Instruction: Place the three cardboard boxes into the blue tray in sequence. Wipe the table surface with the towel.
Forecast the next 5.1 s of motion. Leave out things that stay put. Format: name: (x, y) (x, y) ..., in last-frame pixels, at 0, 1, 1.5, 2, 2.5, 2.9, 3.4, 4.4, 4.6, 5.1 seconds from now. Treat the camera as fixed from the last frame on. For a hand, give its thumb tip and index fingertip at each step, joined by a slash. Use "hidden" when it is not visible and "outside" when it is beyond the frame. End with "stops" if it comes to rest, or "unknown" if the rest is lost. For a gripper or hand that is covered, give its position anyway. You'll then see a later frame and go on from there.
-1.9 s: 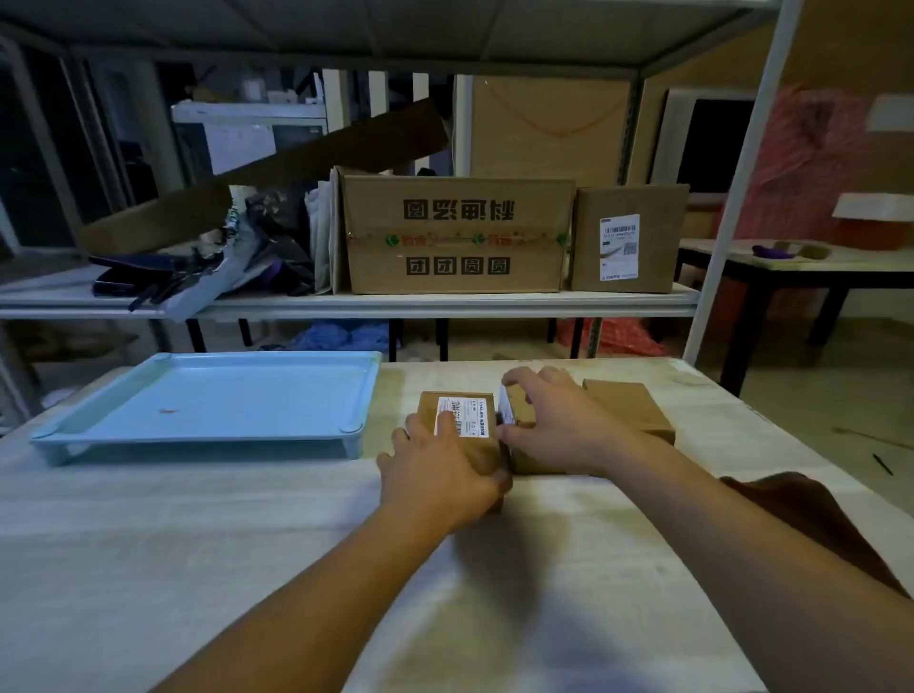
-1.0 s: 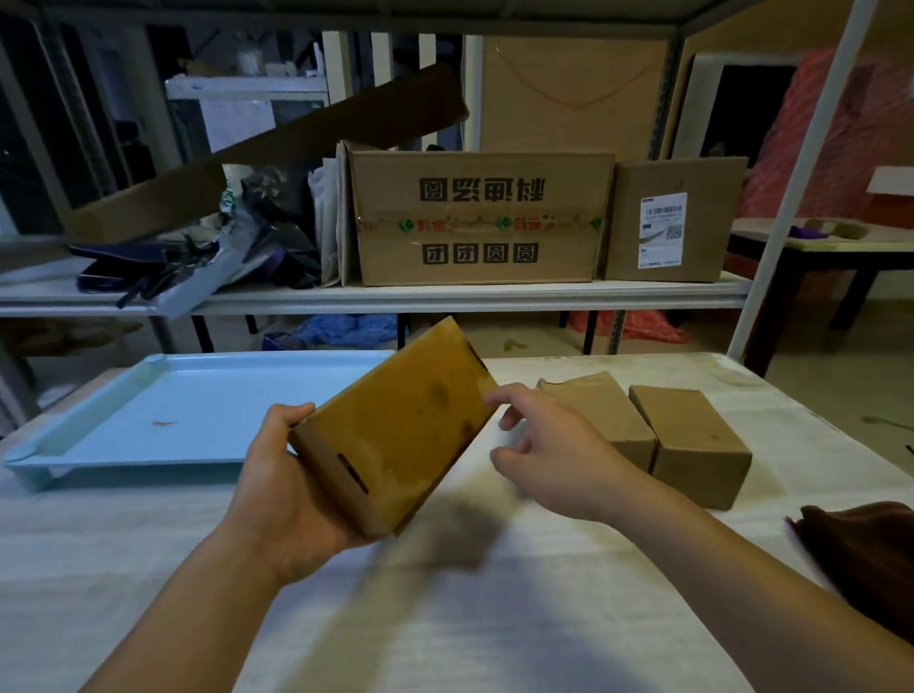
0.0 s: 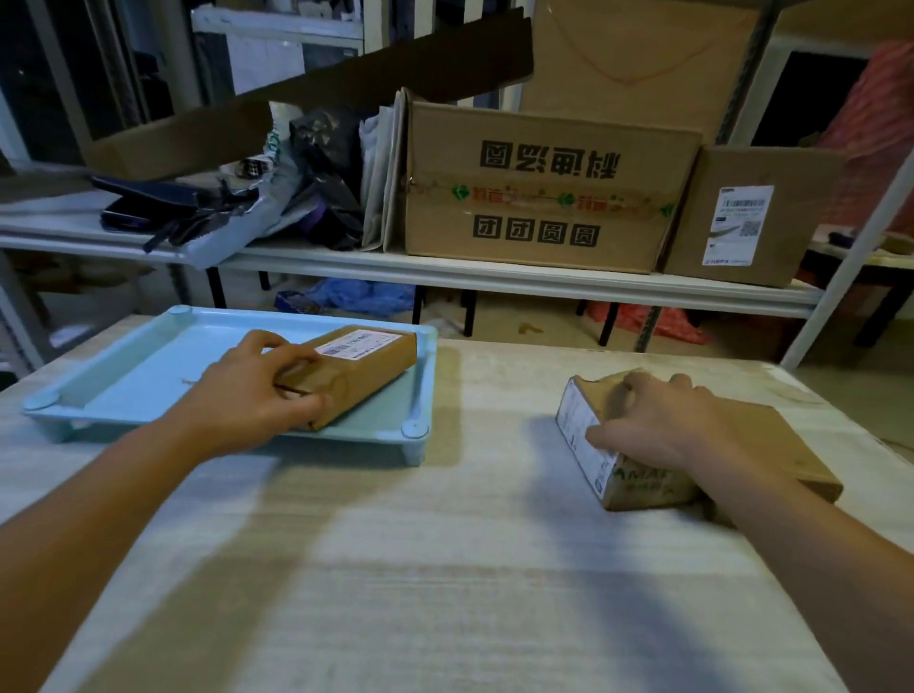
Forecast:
flat cardboard box with white label: (347, 372) (199, 329) (169, 352) (191, 362) stops
cardboard box with TMALL print: (628, 443) (345, 334) (281, 368) stops
small plain cardboard box: (774, 454) (774, 454) (774, 454) (774, 454) (706, 451) (651, 387) (559, 378) (370, 368) stops
left hand: (324, 401)/(322, 362) (219, 357)/(187, 324) (191, 355)/(198, 348) (571, 417)/(567, 371) (690, 472)/(677, 424) (639, 410)/(599, 354) (511, 434)/(481, 370) (527, 453)/(518, 428) (666, 499)/(651, 465) outside
right hand: (592, 438)/(622, 400) (313, 278)/(351, 298) (279, 316)/(296, 323) (594, 395)/(611, 351) (713, 448)/(755, 422) (772, 383)/(699, 384) (621, 348)/(591, 359) (554, 384)/(555, 362) (742, 483)/(747, 436) outside

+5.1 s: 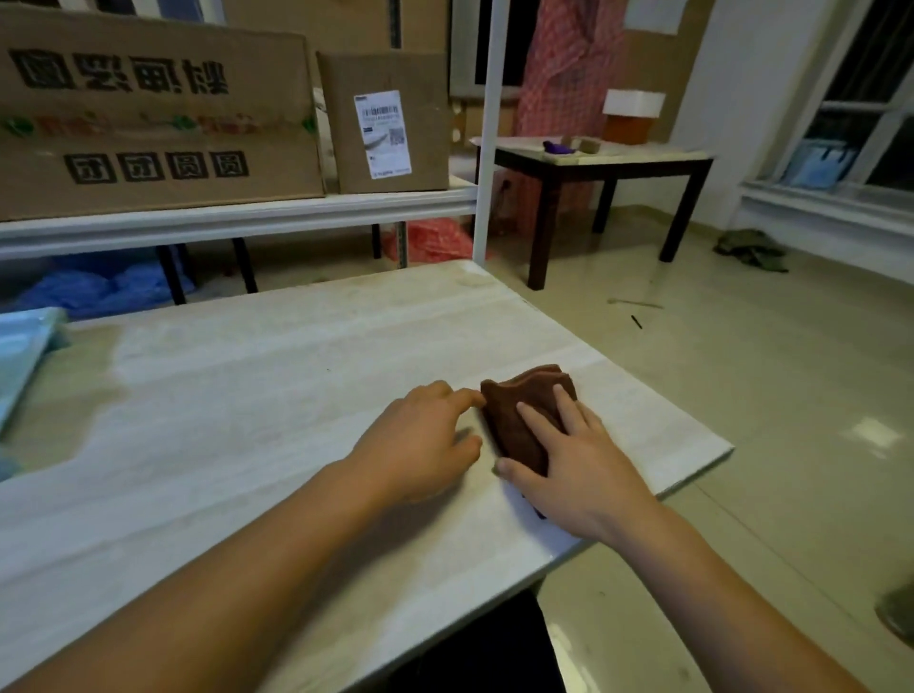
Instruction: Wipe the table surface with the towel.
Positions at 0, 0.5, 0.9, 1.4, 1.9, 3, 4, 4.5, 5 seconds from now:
dark brown towel: (531, 429) (330, 462) (428, 356) (260, 373) (168, 410) (31, 536) outside outside (197, 593)
left hand: (478, 432)/(485, 394) (312, 397)/(327, 378) (265, 405)/(271, 382) (163, 420)/(168, 384) (108, 437)/(120, 403) (0, 496)/(41, 474) outside outside (243, 558)/(251, 528)
right hand: (498, 453)/(523, 396) (315, 518)/(296, 462) (436, 369)/(433, 333) (300, 378)/(275, 331) (223, 431)/(164, 400) (120, 496)/(4, 517) (24, 539)/outside (148, 446)/(109, 415) (209, 448)/(155, 450)

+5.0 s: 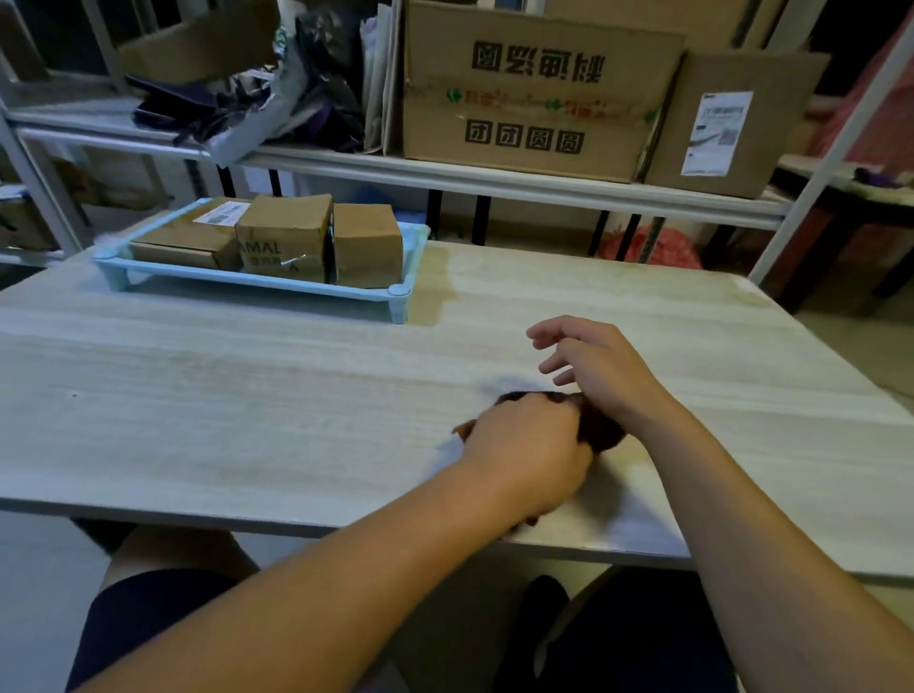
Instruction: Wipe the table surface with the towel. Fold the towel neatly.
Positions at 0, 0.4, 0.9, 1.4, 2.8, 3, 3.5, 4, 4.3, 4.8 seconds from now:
dark brown towel: (550, 436) (551, 396) (706, 391) (672, 419) (537, 372) (537, 364) (541, 381) (584, 279) (575, 335) (564, 407)
left hand: (585, 428)/(578, 414) (592, 410)/(588, 384) (701, 400)/(738, 350) (612, 389)/(632, 346) (502, 316)/(510, 322) (502, 296)/(512, 319) (522, 314)/(515, 311) (525, 244)/(532, 211) (534, 232)/(536, 237) (517, 368)/(507, 386)
right hand: (561, 348)/(527, 336) (649, 342)/(617, 358) (693, 421)/(679, 344) (657, 435)/(657, 389) (592, 359)/(575, 329) (590, 338)/(579, 334) (601, 359)/(586, 346) (654, 271)/(641, 240) (651, 275)/(642, 250) (661, 440)/(617, 425)

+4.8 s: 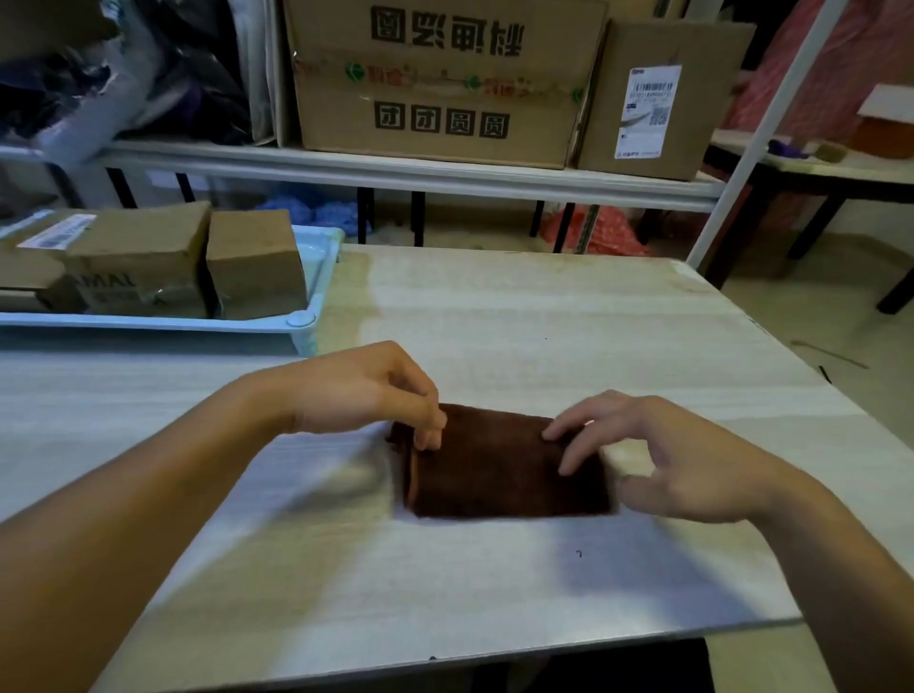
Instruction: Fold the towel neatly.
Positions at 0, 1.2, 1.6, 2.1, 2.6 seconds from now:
dark brown towel: (503, 463) (261, 550) (188, 610) (363, 510) (433, 335)
left hand: (441, 423)/(432, 445) (256, 413)/(277, 379) (258, 449)/(281, 433) (342, 464)/(336, 430) (376, 307)/(371, 292)
right hand: (617, 490)/(566, 479) (229, 586)/(275, 537) (163, 672)/(212, 618) (395, 496)/(402, 461) (459, 303)/(471, 292)

